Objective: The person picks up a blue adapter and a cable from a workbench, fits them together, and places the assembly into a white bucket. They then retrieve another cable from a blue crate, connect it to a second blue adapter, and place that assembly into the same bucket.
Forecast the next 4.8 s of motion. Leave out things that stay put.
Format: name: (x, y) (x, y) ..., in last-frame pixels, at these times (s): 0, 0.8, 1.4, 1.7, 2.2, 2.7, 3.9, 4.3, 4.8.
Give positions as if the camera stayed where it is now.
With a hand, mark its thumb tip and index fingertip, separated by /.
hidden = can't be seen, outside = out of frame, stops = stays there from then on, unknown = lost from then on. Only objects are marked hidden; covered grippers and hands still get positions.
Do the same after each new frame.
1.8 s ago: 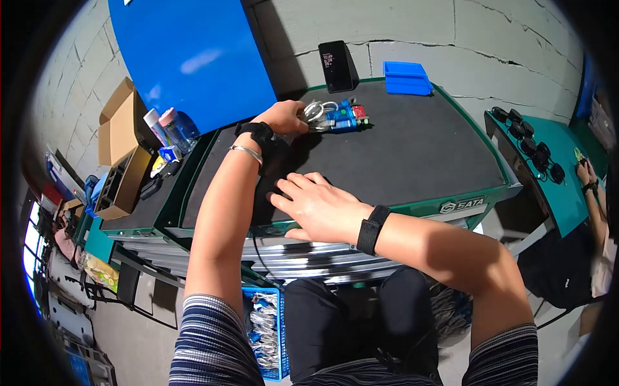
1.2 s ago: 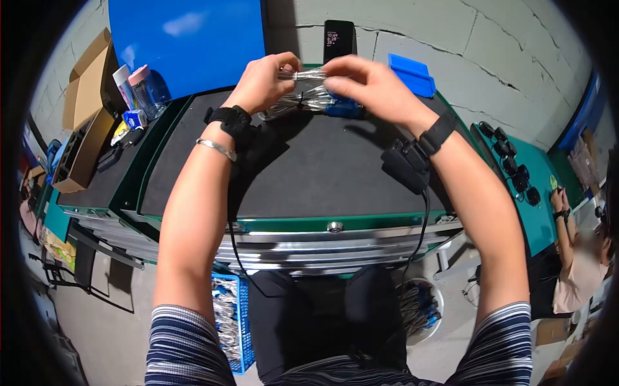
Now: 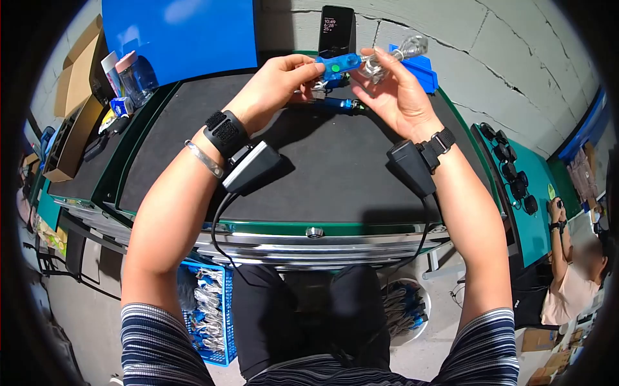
silver cable with blue serial adapter and white tie: (369, 64) (413, 60) (394, 63) (390, 63) (385, 66) (388, 69) (385, 74) (393, 82) (385, 89)
small red terminal board: (313, 69) (319, 64) (324, 60) (328, 65) (325, 72) (321, 75) (322, 77) (329, 104) (378, 162)
left hand: (326, 67)/(326, 79) (297, 43)/(298, 50) (323, 62)/(330, 65) (327, 67)/(333, 70) (328, 76)/(332, 76) (328, 78)/(330, 79) (332, 97)/(331, 66) (341, 124)/(343, 101) (332, 75)/(343, 87)
right hand: (381, 52)/(367, 52) (398, 46)/(392, 50) (385, 51)/(376, 55) (379, 54)/(374, 58) (371, 55)/(362, 62) (367, 59)/(360, 69) (398, 48)/(362, 65) (392, 49)/(371, 54) (376, 52)/(347, 66)

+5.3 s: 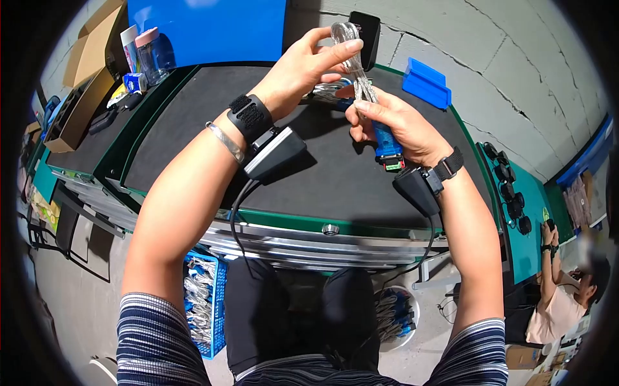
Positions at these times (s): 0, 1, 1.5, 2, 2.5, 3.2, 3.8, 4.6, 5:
silver cable with blue serial adapter and white tie: (366, 94) (349, 99) (376, 90) (373, 93) (380, 89) (367, 68) (393, 55) (374, 81) (382, 83)
small red terminal board: (393, 164) (383, 162) (396, 155) (401, 160) (396, 156) hidden hidden (361, 12) (362, 19)
left hand: (354, 39)/(350, 45) (338, 43)/(328, 51) (337, 31)/(337, 45) (337, 38)/(328, 58) (323, 21)/(332, 40) (334, 30)/(336, 44) (364, 68)/(367, 68) (361, 61)/(355, 80) (359, 81)/(363, 77)
right hand: (361, 101)/(342, 96) (357, 100)/(337, 109) (390, 75)/(359, 99) (395, 68)/(360, 97) (398, 72)/(362, 82) (374, 92)/(382, 74) (402, 70)/(395, 75) (364, 92)/(365, 84) (379, 76)/(370, 81)

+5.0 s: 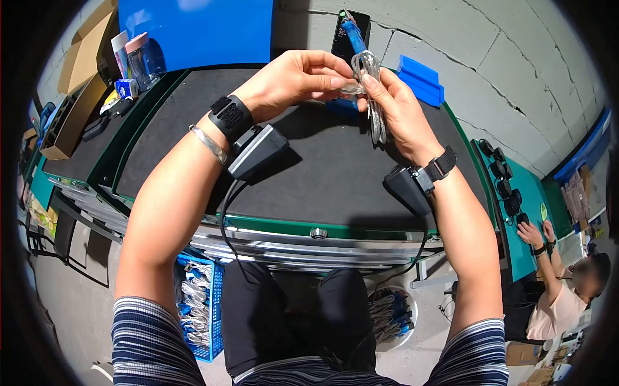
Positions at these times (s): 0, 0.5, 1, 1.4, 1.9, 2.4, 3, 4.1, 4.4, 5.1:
silver cable with blue serial adapter and white tie: (368, 82) (400, 66) (394, 108) stops
silver cable with blue serial adapter and black tie: (338, 105) (338, 105) (322, 94) (351, 68) (392, 85) (388, 82) (374, 89) (374, 86) (376, 79) (395, 70)
small red terminal board: (346, 16) (388, 18) (367, 86) hidden hidden hidden hidden hidden hidden hidden
black, red and green terminal block: (371, 110) (371, 110) (371, 110) (362, 108) (349, 105) (334, 103) (347, 145) (335, 130) (335, 117) (335, 87)
left hand: (344, 80)/(350, 76) (304, 50)/(305, 48) (284, 100)/(281, 82) (339, 64)/(339, 43) (364, 132)/(367, 100) (347, 74)/(362, 87) (358, 93)/(361, 92) (353, 67)/(360, 101) (359, 103)/(355, 101) (350, 102)/(349, 73)
right hand: (366, 75)/(357, 80) (389, 87)/(402, 73) (399, 101)/(406, 86) (352, 103)/(356, 76) (403, 60)/(390, 69) (406, 63)/(388, 66) (391, 65)/(377, 75) (399, 67)/(375, 67) (401, 62)/(371, 64) (408, 65)/(395, 57)

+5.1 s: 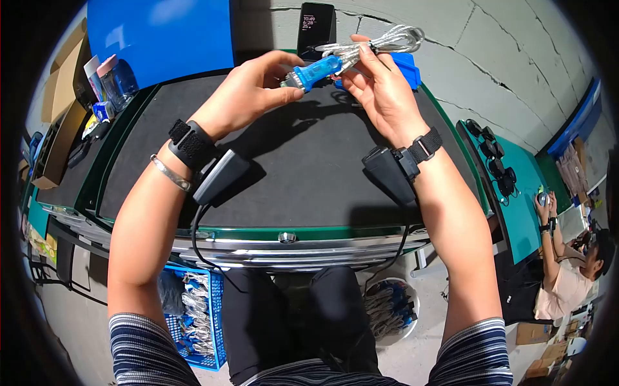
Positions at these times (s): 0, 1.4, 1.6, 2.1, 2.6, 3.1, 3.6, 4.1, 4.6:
silver cable with blue serial adapter and black tie: (353, 54) (359, 63) (356, 59) (354, 66) (355, 60) (365, 57) (393, 53) (368, 54) (364, 52)
black, red and green terminal block: (289, 82) (310, 89) (307, 91) (284, 76) (285, 67) (288, 63) (263, 48) (291, 64) (286, 61)
left hand: (305, 96)/(303, 66) (303, 62)/(318, 99) (305, 72)/(320, 104) (294, 92)/(284, 68) (301, 85)/(286, 57) (300, 81)/(284, 51) (278, 60)/(268, 41) (301, 83)/(294, 51) (298, 79)/(292, 47)
right hand: (365, 46)/(352, 40) (362, 49)/(352, 53) (363, 44)/(353, 48) (348, 61)/(334, 58) (361, 51)/(348, 47) (361, 48)/(348, 43) (394, 41)/(384, 37) (370, 46)/(355, 41) (366, 44)/(350, 38)

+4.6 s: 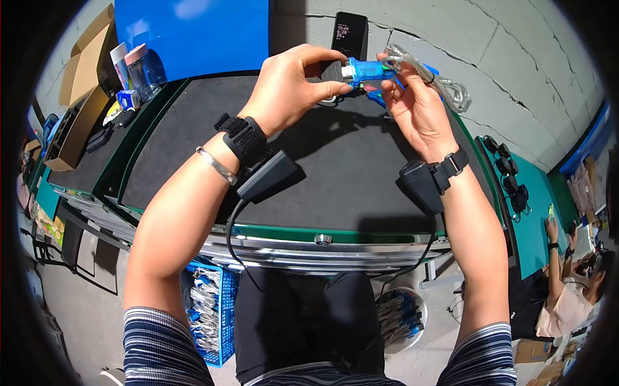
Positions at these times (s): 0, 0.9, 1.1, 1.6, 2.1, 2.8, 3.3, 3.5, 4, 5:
silver cable with blue serial adapter and white tie: (380, 100) (380, 100) (380, 100) (380, 100) hidden hidden (402, 113) (401, 87) (399, 88) (401, 96)
silver cable with blue serial adapter and black tie: (406, 70) (400, 71) (405, 74) (390, 76) (401, 87) (377, 95) (315, 80) (302, 69) (278, 55) (343, 79)
small red terminal board: hidden hidden hidden hidden hidden hidden (371, 90) (363, 81) (330, 103) (366, 172)
black, red and green terminal block: (334, 71) (333, 72) (337, 76) (344, 106) (396, 136) (338, 151) (286, 143) (285, 134) (282, 117) (308, 160)
left hand: (345, 90)/(340, 58) (343, 88)/(336, 57) (350, 88)/(336, 68) (349, 82)/(348, 119) (358, 91)/(359, 127) (350, 89)/(349, 89) (329, 83)/(333, 84) (316, 68)/(323, 70) (291, 49)/(299, 45) (358, 87)/(371, 69)
right hand: (410, 63)/(394, 56) (399, 65)/(386, 56) (401, 63)/(387, 61) (410, 64)/(387, 62) (414, 58)/(388, 72) (385, 78)/(377, 85) (407, 133)/(408, 119) (411, 106)/(412, 95) (425, 69)/(394, 60) (433, 58)/(402, 50)

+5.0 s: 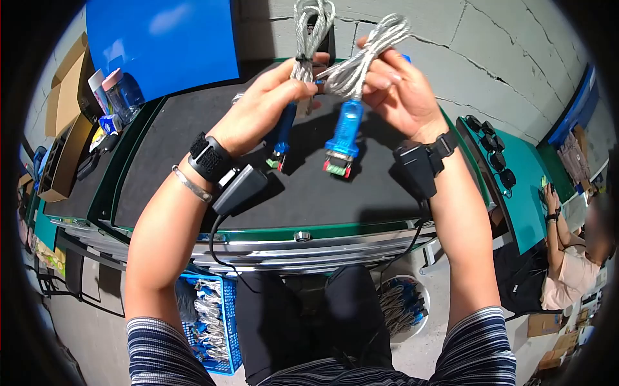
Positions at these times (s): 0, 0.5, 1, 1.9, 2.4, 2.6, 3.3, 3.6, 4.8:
silver cable with blue serial adapter and white tie: (358, 87) (333, 94) (355, 103) (436, 342) (433, 321) (411, 317) (398, 325) (398, 323) hidden
silver cable with blue serial adapter and black tie: (300, 79) (305, 89) (335, 90) (426, 338) (425, 323) (406, 323) (393, 329) (392, 327) hidden
silver cable with small blue adapter: (244, 97) (244, 97) (244, 97) hidden hidden hidden hidden hidden (278, 90)
small red terminal board: (338, 166) (336, 182) (345, 171) hidden hidden hidden hidden hidden hidden
black, red and green terminal block: (276, 161) (278, 168) (300, 154) hidden hidden hidden hidden hidden hidden
left hand: (313, 85)/(328, 65) (319, 93)/(329, 79) (301, 74)/(309, 90) (268, 116)/(260, 100) (273, 122)/(270, 116) (268, 116)/(264, 108) (266, 115)/(262, 110) (261, 109)/(258, 103) (284, 83)/(281, 74)
right hand: (389, 44)/(355, 41) (351, 57)/(327, 60) (351, 59)/(335, 69) (433, 325)/(430, 328) (432, 322)/(430, 317) (405, 322)/(404, 311) (392, 336)/(395, 320) (393, 327)/(393, 316) (462, 118)/(454, 92)

